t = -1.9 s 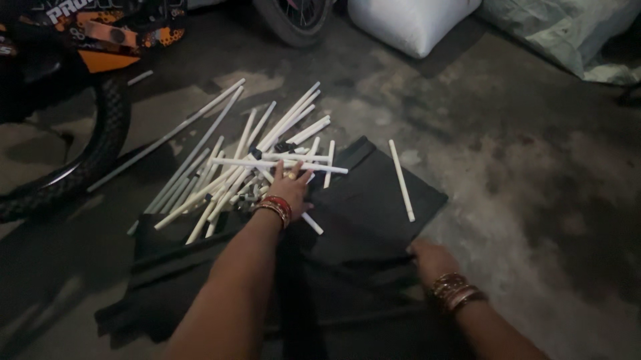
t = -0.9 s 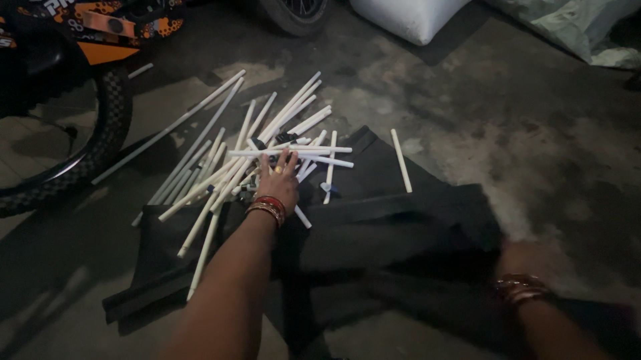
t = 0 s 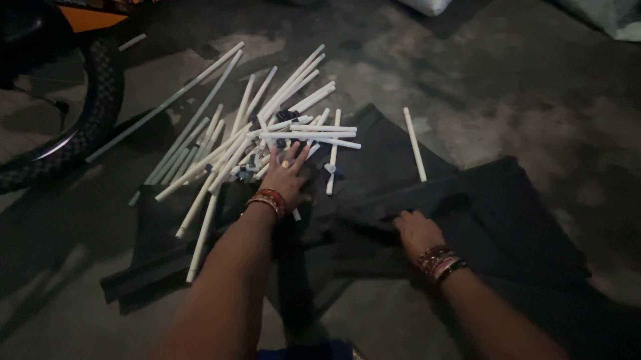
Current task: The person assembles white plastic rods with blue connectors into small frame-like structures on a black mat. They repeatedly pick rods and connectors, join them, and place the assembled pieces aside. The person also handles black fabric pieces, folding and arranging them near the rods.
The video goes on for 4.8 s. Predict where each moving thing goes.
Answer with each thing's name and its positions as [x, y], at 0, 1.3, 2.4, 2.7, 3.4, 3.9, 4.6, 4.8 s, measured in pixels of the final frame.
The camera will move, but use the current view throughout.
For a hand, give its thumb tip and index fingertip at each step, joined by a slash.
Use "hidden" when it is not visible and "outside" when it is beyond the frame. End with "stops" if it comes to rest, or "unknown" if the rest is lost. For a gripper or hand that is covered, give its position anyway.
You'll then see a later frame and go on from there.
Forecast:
short white plastic rod: [415, 145] [415, 145] [415, 145] [491, 108] [480, 125] [408, 119] [332, 131] [354, 196]
black fabric panel: [275, 255] [410, 258] [434, 254] [434, 254] [434, 254] [436, 256] [481, 278] [462, 283]
black fabric panel: [366, 180] [438, 197] [466, 166] [468, 156] [470, 155] [603, 211] stops
black fabric panel: [458, 225] [584, 186] [584, 186] [584, 186] [584, 186] [584, 186] hidden hidden
left hand: [309, 198]/[311, 174] [310, 180]/[311, 178] [399, 193]/[405, 184] [404, 177]/[406, 174] [435, 153]/[443, 136] [381, 155]/[381, 139] [292, 158]/[302, 142] [314, 150]/[318, 138]
right hand: [408, 233]/[398, 222] [487, 252]/[469, 239] [487, 186]/[502, 166] [498, 162]/[518, 140] [504, 154]/[514, 148] [388, 200]/[390, 181] [468, 231]/[472, 194] [434, 209]/[439, 170]

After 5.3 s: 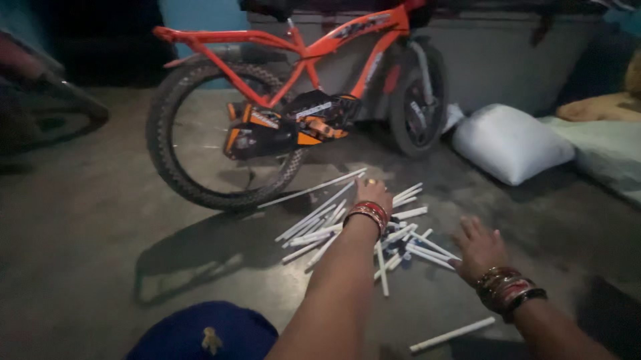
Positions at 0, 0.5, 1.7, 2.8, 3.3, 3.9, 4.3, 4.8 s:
long white plastic rod: hidden hidden [363, 205] [363, 205] [350, 210] [360, 189] [413, 181] [537, 210]
long white plastic rod: hidden hidden [345, 245] [345, 245] [340, 242] [349, 207] [413, 195] [551, 212]
left hand: [387, 203]/[385, 201] [348, 227]/[349, 221] [313, 222]/[307, 217] [344, 225]/[338, 225] [344, 229]/[337, 226] [345, 205]/[340, 211] [396, 195]/[394, 202] [492, 221]/[494, 225]
right hand: [450, 264]/[451, 236] [430, 294]/[423, 270] [403, 273]/[402, 256] [401, 261]/[401, 241] [409, 264]/[406, 241] [427, 249]/[425, 226] [501, 205]/[500, 212] [532, 206]/[522, 210]

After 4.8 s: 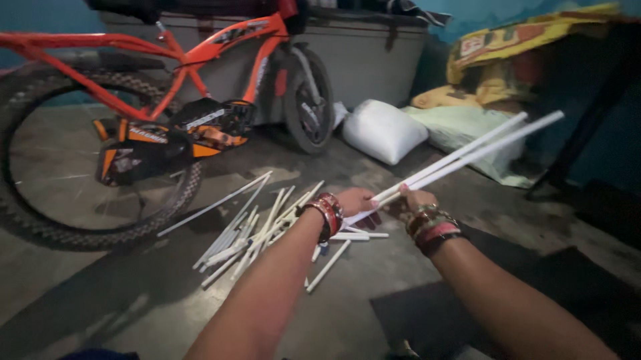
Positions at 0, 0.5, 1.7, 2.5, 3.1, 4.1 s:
long white plastic rod: [406, 187] [493, 187] [538, 232] [401, 249] [390, 289] [385, 269]
long white plastic rod: [416, 187] [512, 190] [561, 241] [408, 246] [401, 284] [398, 257]
black fabric panel: [441, 310] [441, 310] [441, 310] [470, 333] [474, 320] [476, 326]
left hand: [377, 204]/[380, 207] [426, 214]/[428, 211] [464, 232]/[474, 225] [371, 258]/[379, 255] [378, 306]/[377, 298] [373, 284]/[371, 278]
right hand: [403, 185]/[397, 190] [504, 176]/[501, 176] outside [496, 281]/[502, 288] [501, 289]/[498, 318] [494, 309]/[512, 300]

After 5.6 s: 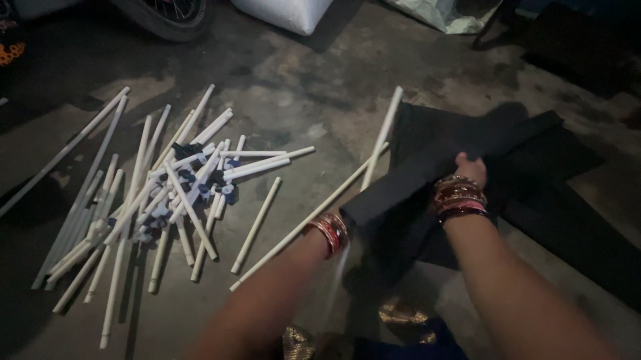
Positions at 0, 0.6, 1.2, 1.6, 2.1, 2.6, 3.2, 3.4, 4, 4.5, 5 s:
long white plastic rod: [363, 190] [365, 180] [320, 179] [343, 167] [302, 173] [271, 185] [271, 180] [272, 181] [269, 184] [268, 187] [276, 186]
black fabric panel: [421, 185] [435, 168] [382, 168] [459, 175] [474, 192] [471, 188] [474, 184] [474, 185] [473, 187] [471, 185] [470, 181]
left hand: [373, 196]/[370, 196] [385, 188]/[374, 181] [334, 175]/[325, 169] [357, 170]/[352, 166] [294, 178]/[304, 169] [268, 190]/[267, 185] [268, 186]/[269, 178] [270, 186]/[271, 179] [269, 188]/[270, 181] [271, 189]/[271, 182] [277, 190]/[278, 182]
right hand: [463, 152]/[475, 158] [411, 142]/[386, 147] [371, 185]/[376, 189] [412, 172]/[413, 177] [445, 176]/[431, 173] [437, 166]/[429, 174] [417, 179]/[428, 177] [417, 179]/[426, 177] [424, 168]/[425, 175] [425, 169]/[420, 176] [407, 177]/[414, 181]

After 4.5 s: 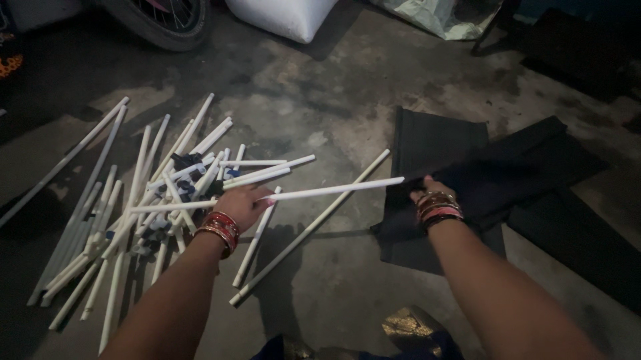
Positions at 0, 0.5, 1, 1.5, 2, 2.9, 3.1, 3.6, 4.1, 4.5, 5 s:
long white plastic rod: [268, 198] [276, 197] [267, 197] [255, 200] [272, 193] [255, 194] [255, 191] [264, 184] [254, 195] [249, 176] [257, 177]
black fabric panel: [476, 195] [475, 190] [476, 189] [475, 190] [476, 196] [475, 197] [473, 199] [475, 198] [475, 212] [469, 218] [471, 216]
left hand: [271, 201]/[272, 193] [277, 201]/[278, 193] [272, 200]/[271, 193] [271, 202]/[264, 197] [283, 197]/[285, 186] [310, 193]/[331, 183] [310, 191]/[330, 180] [323, 189]/[350, 181] [302, 193]/[325, 184] [295, 178]/[318, 172] [315, 174]/[320, 169]
right hand: [428, 177]/[423, 184] [409, 185]/[417, 189] [411, 182]/[418, 181] [407, 184]/[406, 175] [403, 186]/[411, 175] [409, 178]/[412, 177] [411, 174]/[410, 171] [404, 170]/[402, 169] [414, 169]/[408, 162] [408, 170]/[406, 167] [411, 161]/[404, 158]

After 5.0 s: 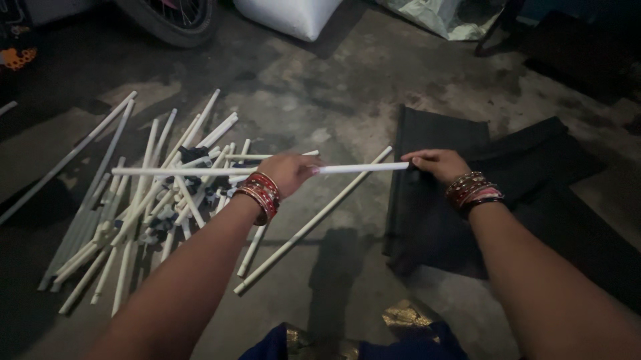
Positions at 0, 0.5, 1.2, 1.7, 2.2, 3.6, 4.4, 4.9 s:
long white plastic rod: [260, 171] [250, 163] [247, 165] [247, 157] [228, 216] [237, 236] [225, 154] [252, 76]
black fabric panel: [471, 215] [469, 213] [473, 215] [470, 216] [460, 191] [447, 204] [436, 215] [463, 151]
left hand: [318, 169]/[323, 165] [316, 169]/[321, 161] [308, 171]/[318, 160] [310, 164]/[323, 157] [349, 175]/[362, 162] [358, 166]/[373, 143] [352, 155]/[351, 143] [358, 77]/[352, 64]
right hand: [413, 160]/[406, 157] [407, 166]/[398, 160] [408, 161]/[407, 158] [409, 168]/[408, 163] [372, 163]/[382, 147] [377, 157]/[380, 152] [382, 154]/[378, 143] [432, 72]/[423, 62]

